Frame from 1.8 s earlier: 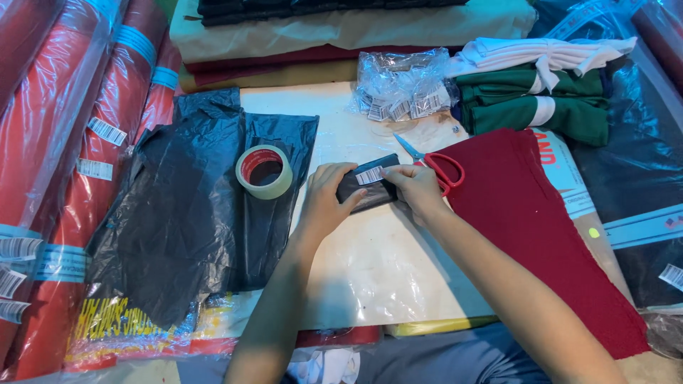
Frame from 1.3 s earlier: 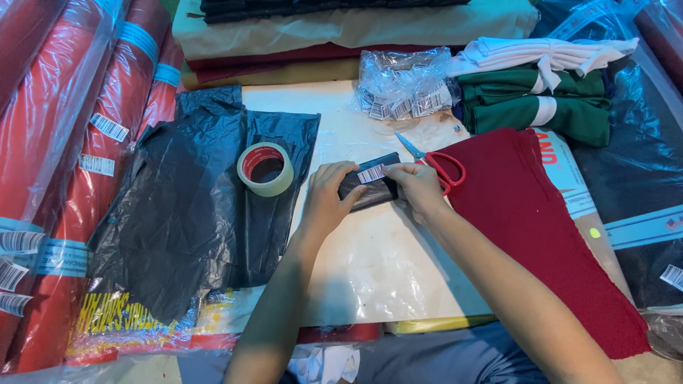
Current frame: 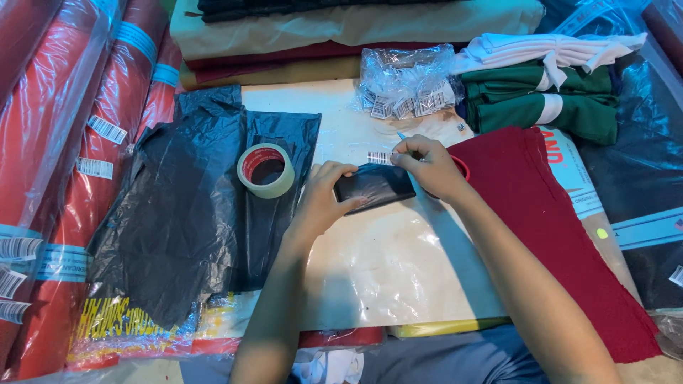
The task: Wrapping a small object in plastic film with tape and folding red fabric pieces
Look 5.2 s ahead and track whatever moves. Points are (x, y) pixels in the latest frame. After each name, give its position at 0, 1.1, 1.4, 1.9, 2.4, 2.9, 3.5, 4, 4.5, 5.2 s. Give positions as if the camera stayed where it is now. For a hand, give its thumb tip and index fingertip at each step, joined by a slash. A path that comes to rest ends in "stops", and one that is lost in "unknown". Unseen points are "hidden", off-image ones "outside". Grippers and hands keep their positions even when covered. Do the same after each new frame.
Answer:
small black plastic-wrapped package: (375, 187) (375, 188) (373, 186) (373, 186) (372, 187) (371, 187) (363, 182) (375, 178) (371, 182) (357, 174)
white barcode label: (379, 158) (373, 184) (371, 184) (372, 184) (370, 185) (367, 186) (366, 182) hidden hidden (354, 177)
left hand: (362, 200)/(359, 167) (346, 171)/(356, 166) (347, 172)/(352, 170) (364, 185)/(361, 182) (363, 189)/(359, 183) (364, 190)/(360, 183) (359, 177)/(332, 148) (333, 169)/(350, 166) (329, 163)/(349, 163) (346, 181)/(345, 165)
right hand: (397, 158)/(393, 159) (386, 180)/(382, 179) (384, 178)/(381, 178) (384, 180)/(380, 179) (386, 176)/(381, 159) (373, 186)/(371, 177) (388, 176)/(392, 145) (331, 176)/(333, 132) (322, 183)/(325, 135) (360, 164)/(385, 133)

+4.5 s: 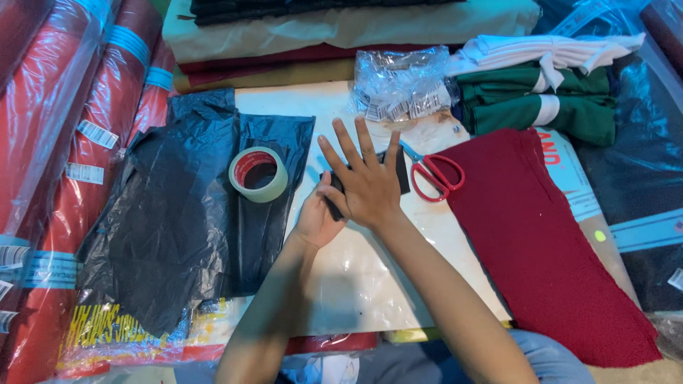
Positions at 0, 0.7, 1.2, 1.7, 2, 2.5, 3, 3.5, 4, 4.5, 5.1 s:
small black plastic-wrapped package: (366, 183) (352, 175) (349, 177) (349, 176) (351, 177) (351, 175) (353, 180) (357, 176) (365, 197) (360, 199) (357, 192)
white barcode label: hidden (349, 179) (347, 181) (347, 178) (351, 181) (351, 177) (353, 183) (356, 177) (365, 199) (358, 201) (356, 195)
left hand: (324, 165)/(344, 165) (341, 183)/(340, 167) (341, 168)/(330, 161) (337, 170)/(328, 156) (351, 186)/(333, 158) (338, 176)/(329, 165) (348, 179)/(336, 165) (332, 166)/(335, 164) (353, 184)/(358, 184) (347, 179)/(354, 182) (339, 177)/(349, 177)
right hand: (316, 186)/(318, 137) (355, 166)/(381, 134) (349, 170)/(377, 137) (350, 172)/(375, 135) (353, 181)/(376, 137) (371, 166)/(376, 147) (360, 173)/(374, 151) (375, 160)/(380, 149) (373, 171)/(375, 169) (363, 173)/(362, 168) (361, 173)/(362, 160)

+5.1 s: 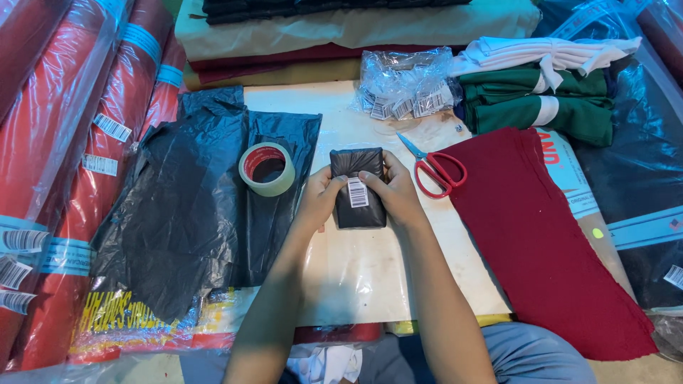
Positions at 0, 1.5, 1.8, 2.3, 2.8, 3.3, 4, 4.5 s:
small black plastic-wrapped package: (359, 189) (356, 190) (357, 185) (354, 180) (330, 161) (369, 135) (491, 39) (484, 19)
white barcode label: (357, 192) (354, 194) (357, 189) (354, 184) (330, 167) (368, 136) (491, 36) (482, 14)
left hand: (341, 174)/(351, 175) (338, 180)/(344, 171) (342, 170)/(349, 166) (340, 170)/(343, 164) (315, 156)/(314, 154) (358, 177)/(354, 166) (427, 157)/(430, 157) (423, 165)/(425, 163)
right hand: (363, 170)/(364, 158) (360, 174)/(362, 157) (363, 167)/(364, 151) (365, 165)/(366, 150) (349, 190)/(354, 178) (390, 162)/(389, 158) (485, 71)/(488, 70) (481, 42)/(483, 45)

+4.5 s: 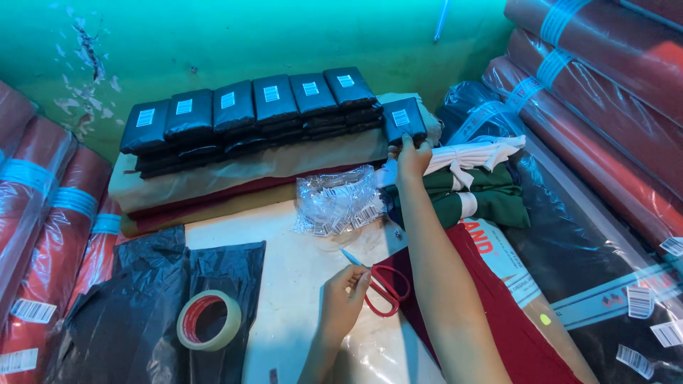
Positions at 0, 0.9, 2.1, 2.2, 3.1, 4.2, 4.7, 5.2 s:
small black plastic-wrapped package: (403, 121) (395, 104) (397, 95) stops
white barcode label: (400, 117) (393, 100) (392, 89) stops
dark red fabric strip: (496, 318) (496, 318) (496, 318) (496, 318) (496, 318) (505, 317) (510, 316) (513, 320)
left hand: (367, 279)/(369, 275) (368, 272)/(371, 271) (371, 275)/(374, 272) (368, 274)/(370, 271) (302, 301)/(306, 302) (306, 308)/(307, 308) stops
right hand: (407, 135)/(410, 137) (389, 122)/(413, 115) (395, 126)/(397, 112) (386, 145)/(388, 142) (319, 282)/(317, 276) (415, 245)/(405, 238) (417, 255)/(422, 232) (425, 242)/(431, 230)

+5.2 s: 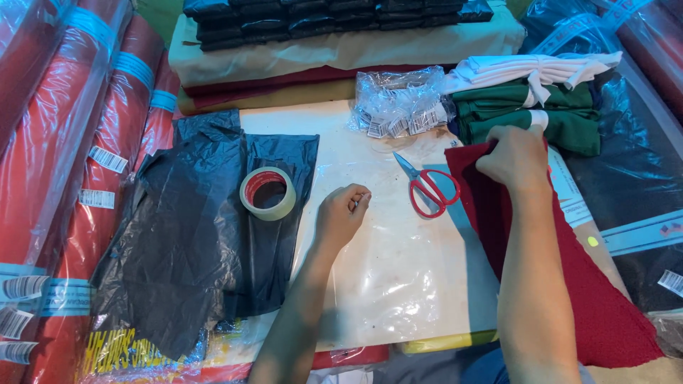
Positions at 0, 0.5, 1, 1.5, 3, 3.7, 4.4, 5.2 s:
dark red fabric strip: (550, 241) (537, 234) (537, 233) (463, 249) (309, 198) (355, 191) (383, 181) (399, 184)
left hand: (365, 197)/(367, 199) (366, 199)/(369, 200) (370, 200)/(370, 200) (356, 193)/(361, 183) (205, 185)/(212, 166) (265, 172)/(257, 161) (282, 178)/(266, 163) (282, 175)/(275, 168)
right hand: (481, 157)/(487, 148) (466, 133)/(455, 127) (467, 136)/(458, 130) (359, 187)/(355, 166) (392, 199)/(401, 189) (453, 163)/(463, 150) (473, 162)/(486, 143) (492, 157)/(519, 148)

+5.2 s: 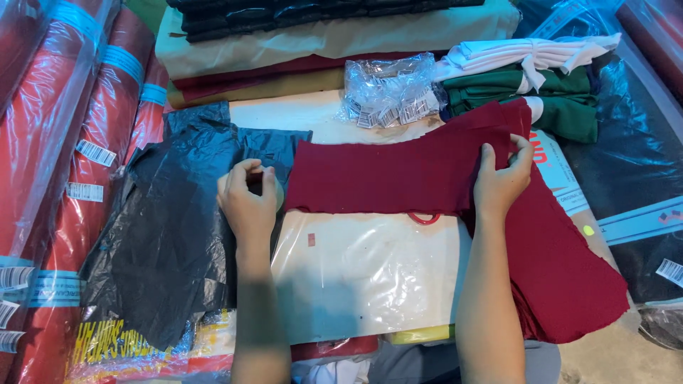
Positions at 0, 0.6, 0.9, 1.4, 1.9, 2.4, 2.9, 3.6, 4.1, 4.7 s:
dark red fabric strip: (392, 177) (397, 178) (395, 181) (393, 180) (396, 181) (398, 180) (410, 175) (410, 177) (410, 167) (350, 187)
roll of clear tape: (263, 192) (251, 149) (277, 108) (298, 122) (295, 114) (267, 106) stops
left hand: (270, 169)/(262, 162) (285, 149)/(245, 122) (295, 136)/(280, 108) (266, 156)/(265, 147) (306, 133)/(302, 137) (308, 148)/(310, 146) (318, 140)/(305, 107) (343, 152)/(320, 148) (326, 169)/(313, 161) (315, 166)/(299, 147)
right hand: (484, 147)/(510, 136) (485, 149)/(510, 140) (485, 151)/(508, 141) (483, 150)/(506, 140) (483, 151)/(505, 141) (480, 154)/(499, 151) (518, 152)/(534, 144) (489, 145)/(518, 134) (491, 154)/(515, 142) (435, 165)/(471, 145)

